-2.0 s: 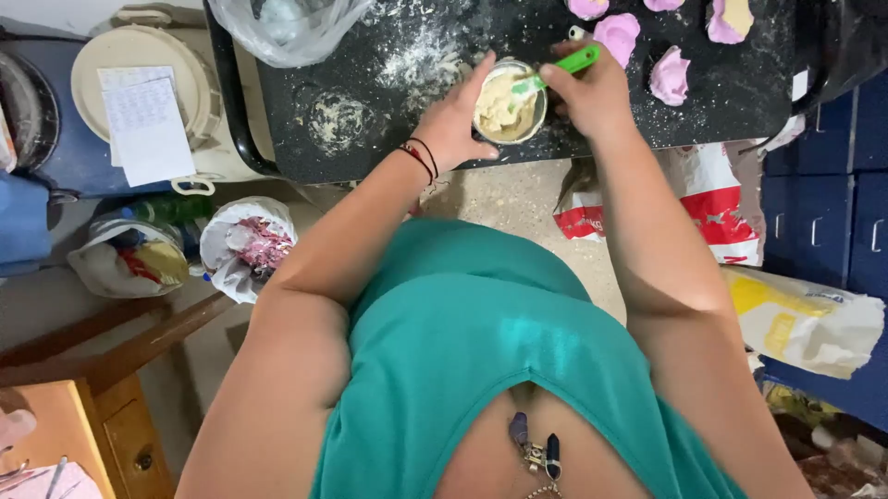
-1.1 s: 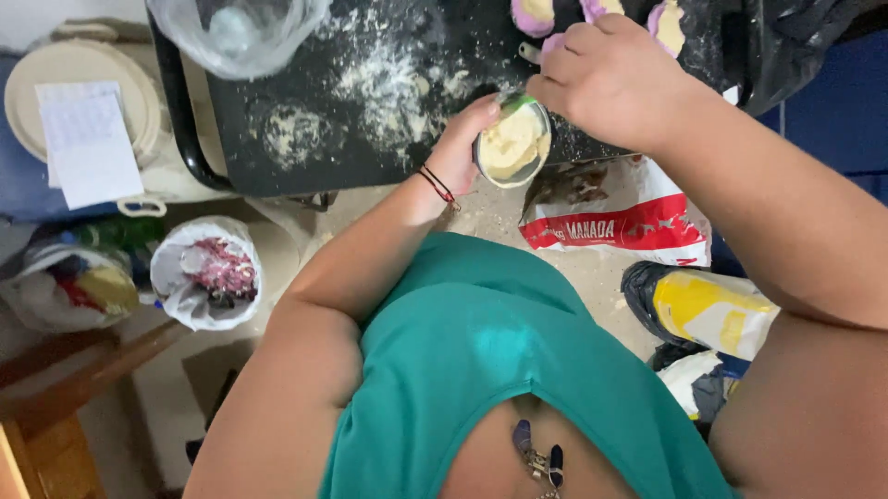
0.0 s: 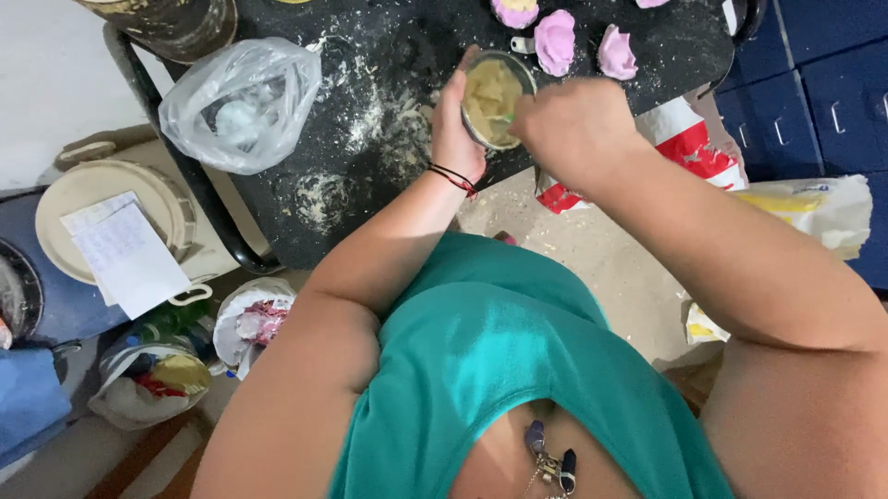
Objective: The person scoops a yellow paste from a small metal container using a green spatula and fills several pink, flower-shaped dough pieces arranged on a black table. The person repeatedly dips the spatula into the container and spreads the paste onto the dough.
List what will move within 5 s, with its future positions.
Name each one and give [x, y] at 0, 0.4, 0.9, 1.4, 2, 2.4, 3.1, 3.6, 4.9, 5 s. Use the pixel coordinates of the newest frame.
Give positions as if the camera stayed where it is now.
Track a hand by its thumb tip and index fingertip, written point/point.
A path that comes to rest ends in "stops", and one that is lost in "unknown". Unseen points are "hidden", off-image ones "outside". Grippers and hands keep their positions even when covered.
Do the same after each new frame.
small metal container of yellow paste: [497, 100] [521, 98] [561, 108] [551, 104] [566, 106] [578, 103] [596, 110] [592, 104] [608, 116] [596, 113]
green spatula: [527, 116] [543, 122] [595, 78] [589, 120] [600, 105] [608, 96] [635, 85] hidden [684, 125] [703, 127]
left hand: [459, 76]/[491, 70] [479, 73]/[502, 53] [518, 85]/[559, 73] [508, 83]/[536, 77] [526, 83]/[559, 75] [535, 81]/[567, 74] [559, 84]/[589, 79] [554, 79]/[578, 77] [567, 83]/[606, 80] [556, 83]/[596, 78]
right hand: [537, 137]/[556, 136] [575, 132]/[584, 143] [595, 93]/[630, 78] [644, 128]/[632, 126] [649, 125]/[649, 125] [629, 109]/[652, 110] [646, 89]/[675, 90] [655, 125]/[660, 126] [708, 130]/[700, 121] [730, 129]/[724, 122]

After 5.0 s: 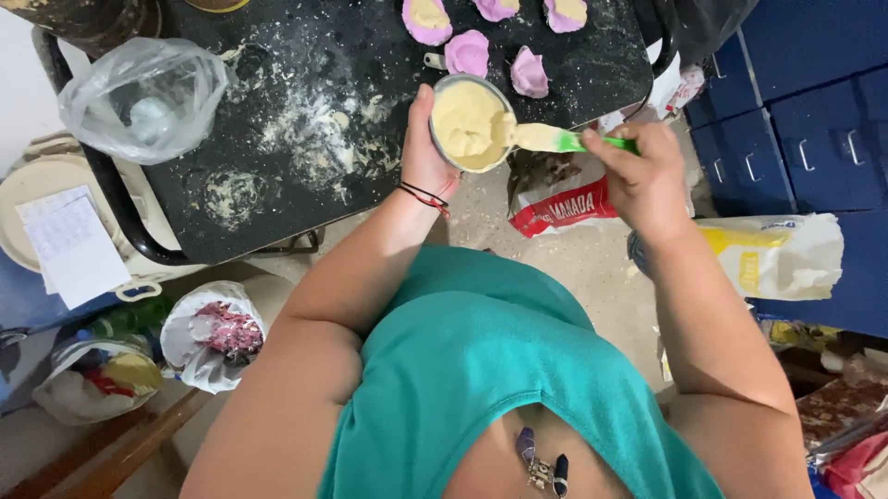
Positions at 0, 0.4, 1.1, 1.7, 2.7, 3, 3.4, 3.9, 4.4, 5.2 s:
small metal container of yellow paste: [472, 123] [478, 119] [501, 149] [485, 113] [478, 113] [479, 113] [478, 110] [484, 114] [487, 115] [487, 101]
green spatula: [572, 141] [534, 145] [512, 96] [527, 109] [502, 93] [509, 104] [495, 135] [514, 124] [544, 112] [548, 140]
left hand: [423, 91]/[472, 90] [431, 88]/[472, 85] [484, 115]/[502, 107] [454, 95]/[452, 86] [437, 94]/[465, 77] [439, 93]/[465, 77] [436, 90]/[463, 74] [445, 92]/[468, 75] [432, 88]/[486, 82] [443, 63]/[482, 62]
right hand: [602, 144]/[584, 136] [545, 143]/[554, 175] [540, 77]/[524, 75] [549, 119]/[569, 126] [530, 99]/[542, 103] [540, 121]/[545, 124] [542, 150]/[537, 147] [557, 144]/[555, 151] [549, 103]/[556, 124] [561, 137]/[559, 156]

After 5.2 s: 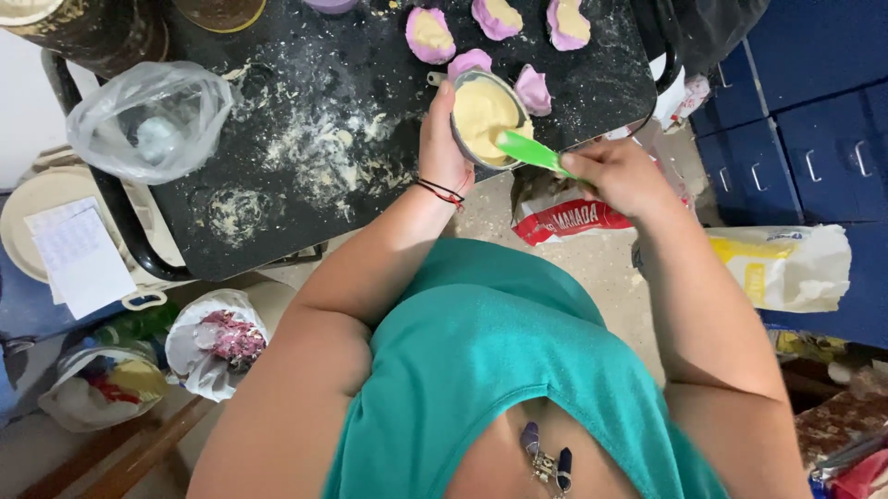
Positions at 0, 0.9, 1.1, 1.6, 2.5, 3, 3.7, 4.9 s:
small metal container of yellow paste: [488, 121] [455, 144] stops
green spatula: [549, 159] [534, 128] [553, 128] [582, 162] [519, 141] [509, 141] [492, 162] [523, 158]
pink flower-shaped piece on a metal-handled holder: [469, 67] [469, 67] [469, 67] [475, 79] [375, 101] [400, 152] [400, 144] [449, 145]
left hand: [444, 86]/[483, 83] [442, 175]/[437, 119] [408, 114]/[419, 85] [437, 89]/[440, 76] [372, 129]/[375, 126] [398, 177]/[397, 161] [402, 171]/[399, 150] [438, 171]/[440, 165]
right hand: [562, 158]/[560, 175] [539, 143]/[509, 161] [553, 143]/[519, 152] [581, 175]/[550, 179] [535, 155]/[546, 146] [521, 142]/[530, 134] [501, 159]/[493, 152] [534, 175]/[536, 157]

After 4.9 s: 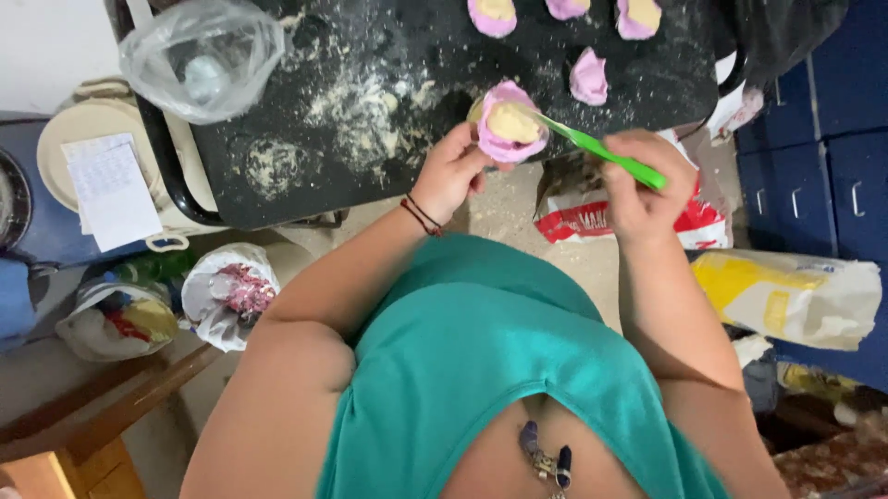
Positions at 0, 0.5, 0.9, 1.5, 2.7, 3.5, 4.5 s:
green spatula: [591, 144] [582, 147] [582, 145] [555, 128] [561, 126] [564, 124] [566, 120]
pink flower-shaped piece on a metal-handled holder: [511, 122] [504, 117] [496, 120] [496, 152] stops
left hand: [492, 149]/[495, 143] [483, 140]/[487, 140] [476, 148]/[481, 145] [484, 169]/[486, 167] stops
right hand: [601, 164]/[605, 145] [593, 160]/[596, 146] [589, 157]/[590, 136] [556, 119]/[557, 125] [563, 115]/[568, 124] stops

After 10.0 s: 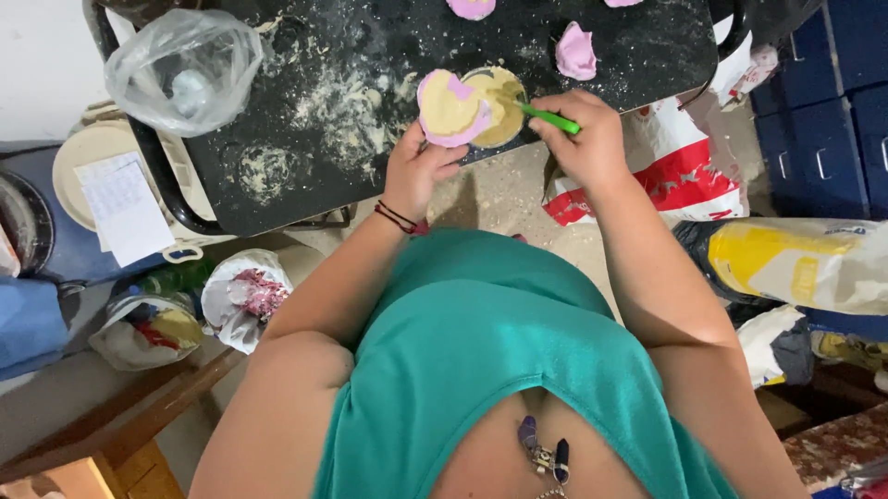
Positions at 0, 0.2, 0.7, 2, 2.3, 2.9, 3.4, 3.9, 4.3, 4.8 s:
green spatula: [541, 115] [527, 133] [537, 122] [537, 135] [540, 133] [519, 138] [523, 147] [553, 122] [543, 143] [540, 136]
pink flower-shaped piece on a metal-handled holder: [452, 107] [441, 103] [423, 109] [475, 111] [472, 106] [440, 101] [437, 111] [465, 108] [477, 110] [479, 112]
left hand: [448, 138]/[444, 111] [441, 130]/[439, 112] [418, 137]/[413, 119] [459, 137]/[466, 141] [460, 137]/[466, 140] [436, 131]/[436, 114] [436, 137]/[437, 122] [445, 135]/[452, 133] [460, 143]/[464, 143] [461, 141]/[466, 146]
right hand: [529, 121]/[533, 105] [521, 134]/[523, 122] [563, 117]/[551, 118] [542, 155]/[549, 135] [546, 160]/[551, 141] [512, 143]/[508, 130] [547, 143]/[533, 139] [572, 138]/[583, 119] [547, 172]/[556, 149] [551, 163]/[558, 144]

